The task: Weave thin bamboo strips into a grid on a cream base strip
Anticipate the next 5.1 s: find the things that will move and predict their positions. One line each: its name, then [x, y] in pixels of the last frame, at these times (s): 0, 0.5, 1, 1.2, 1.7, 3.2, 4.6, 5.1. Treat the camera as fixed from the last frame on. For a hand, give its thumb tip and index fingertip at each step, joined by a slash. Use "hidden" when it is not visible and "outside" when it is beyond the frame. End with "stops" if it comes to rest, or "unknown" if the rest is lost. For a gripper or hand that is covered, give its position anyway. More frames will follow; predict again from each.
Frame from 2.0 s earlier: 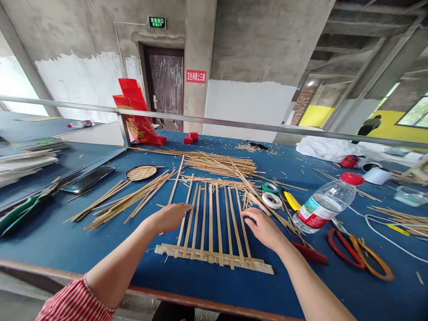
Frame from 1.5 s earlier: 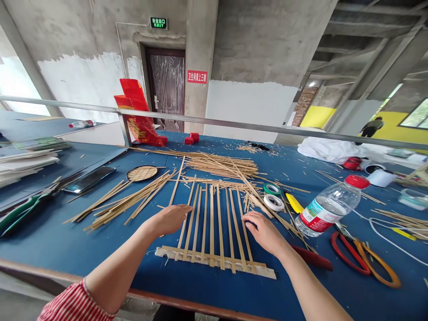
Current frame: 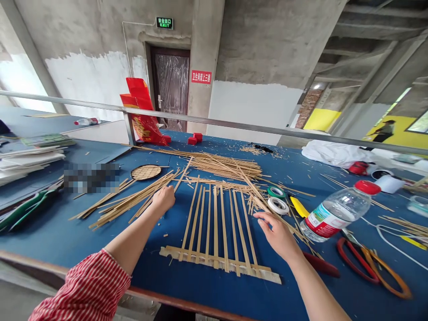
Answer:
long thin bamboo strip: [182, 177] [178, 185] [195, 169] [201, 160] [257, 188] [314, 130] hidden hidden
left hand: [176, 195]/[173, 192] [178, 190]/[178, 191] [205, 192]/[200, 191] [216, 201]/[213, 198] [192, 185]/[192, 182] [190, 186]/[192, 183] unknown
right hand: [260, 218]/[254, 216] [260, 219]/[254, 216] [229, 223]/[222, 220] [220, 210]/[216, 221] [265, 195]/[267, 198] [265, 182]/[262, 183] [238, 194]/[232, 187] [226, 200]/[220, 197]

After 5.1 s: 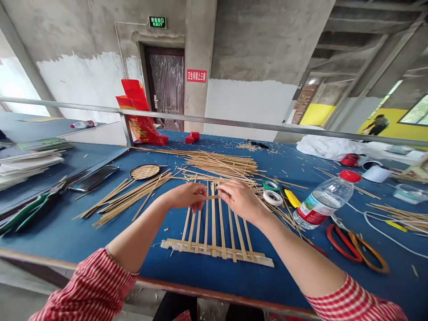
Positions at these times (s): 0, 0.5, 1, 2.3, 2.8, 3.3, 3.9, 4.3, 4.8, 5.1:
flat pale bamboo strip: [213, 197] [236, 203] [219, 205] [219, 213] [218, 213] [217, 213] [212, 214] [212, 218] [214, 212] [214, 210]
left hand: [209, 200]/[206, 202] [197, 192]/[196, 194] [198, 188]/[195, 185] unknown
right hand: [221, 193]/[215, 192] [256, 206]/[254, 212] [236, 205]/[235, 214] [232, 212]/[231, 220] [232, 212]/[231, 220] [231, 212]/[229, 219] [225, 216]/[225, 219] [223, 219]/[223, 222] [225, 211]/[222, 213] [224, 206]/[221, 210]

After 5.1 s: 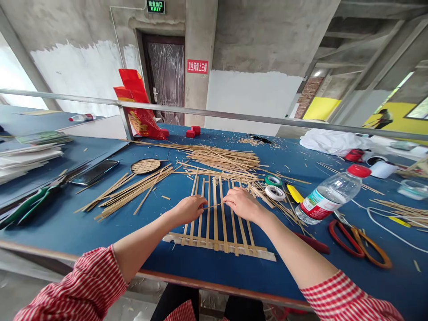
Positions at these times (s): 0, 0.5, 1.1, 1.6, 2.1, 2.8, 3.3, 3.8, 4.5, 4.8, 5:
flat pale bamboo strip: [216, 205] [218, 196] [220, 174] [214, 167] [210, 165] [209, 166] [209, 167] [207, 166] [212, 173] stops
left hand: [202, 210]/[207, 208] [200, 206]/[209, 199] [196, 204]/[202, 202] [195, 203]/[199, 201] [196, 200]/[198, 200] [199, 202]/[198, 199] [198, 202]/[198, 199] [199, 200]/[198, 197] [204, 201]/[202, 197] stops
right hand: [226, 201]/[223, 204] [225, 190]/[219, 185] [245, 156]/[242, 152] [204, 183]/[203, 184] [201, 180]/[203, 180] [201, 179]/[204, 178] [203, 185]/[203, 184] [205, 180]/[207, 181] [213, 170]/[213, 174] [214, 170]/[214, 176] [210, 177]/[212, 185]

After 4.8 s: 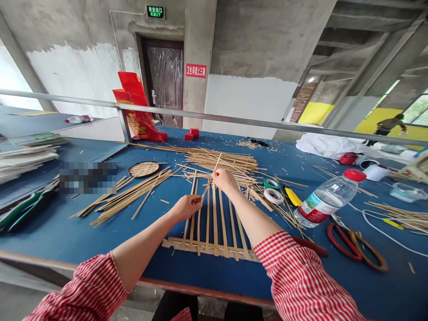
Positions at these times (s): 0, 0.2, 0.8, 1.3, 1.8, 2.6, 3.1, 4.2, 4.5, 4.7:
flat pale bamboo strip: [211, 177] [211, 178] [215, 179] [211, 194] [210, 198] [209, 207] [211, 206] [221, 183] [222, 180] [221, 178]
right hand: [214, 174]/[214, 179] [209, 180]/[212, 188] [208, 186]/[210, 193] [203, 185]/[205, 192] [212, 196]/[208, 196] [214, 206]/[213, 206] [217, 206]/[214, 205] [217, 193]/[217, 193] [212, 189]/[212, 189] [211, 189]/[211, 189]

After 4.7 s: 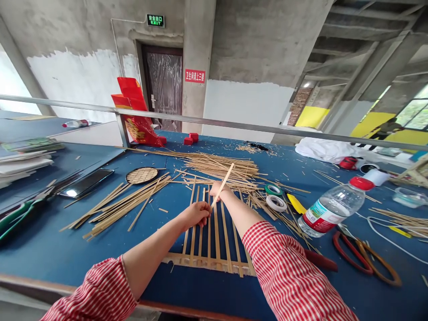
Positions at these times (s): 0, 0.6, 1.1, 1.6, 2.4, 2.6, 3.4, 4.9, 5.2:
flat pale bamboo strip: [222, 185] [219, 185] [220, 190] [219, 210] [229, 211] [231, 209] [229, 200] [229, 201] [230, 205]
left hand: [209, 215]/[211, 213] [209, 213]/[210, 212] [208, 213]/[211, 211] [213, 216]/[215, 216] [228, 211]/[228, 206] [233, 213]/[231, 208] [230, 210]/[228, 208] stops
right hand: [212, 196]/[212, 196] [213, 187]/[213, 189] [225, 184]/[226, 185] [224, 186]/[223, 187] [246, 209]/[238, 207] [247, 208]/[241, 209] [229, 210]/[233, 214] [242, 206]/[240, 207] [237, 205]/[236, 209]

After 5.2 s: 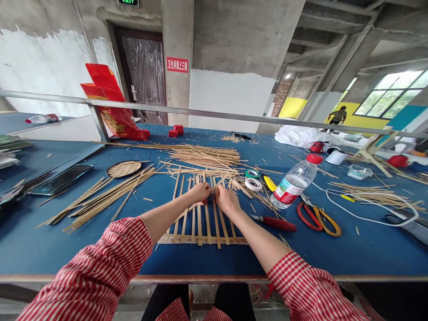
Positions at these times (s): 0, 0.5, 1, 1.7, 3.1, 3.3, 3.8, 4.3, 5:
flat pale bamboo strip: [212, 189] [214, 190] [214, 189] [215, 190] [209, 207] [207, 211] [208, 214] stops
left hand: [214, 192]/[211, 194] [216, 194]/[213, 194] [215, 195]/[212, 194] [215, 195]/[213, 194] [207, 259]/[207, 217] [206, 255]/[205, 218] [191, 248]/[186, 213] [169, 241]/[173, 208] [178, 252]/[179, 212]
right hand: [218, 188]/[218, 192] [225, 201]/[233, 207] [230, 201]/[232, 207] [234, 199]/[234, 203] [235, 195]/[237, 201] [237, 201]/[240, 207] [240, 206]/[240, 214] [241, 209]/[243, 216] [238, 212]/[237, 218]

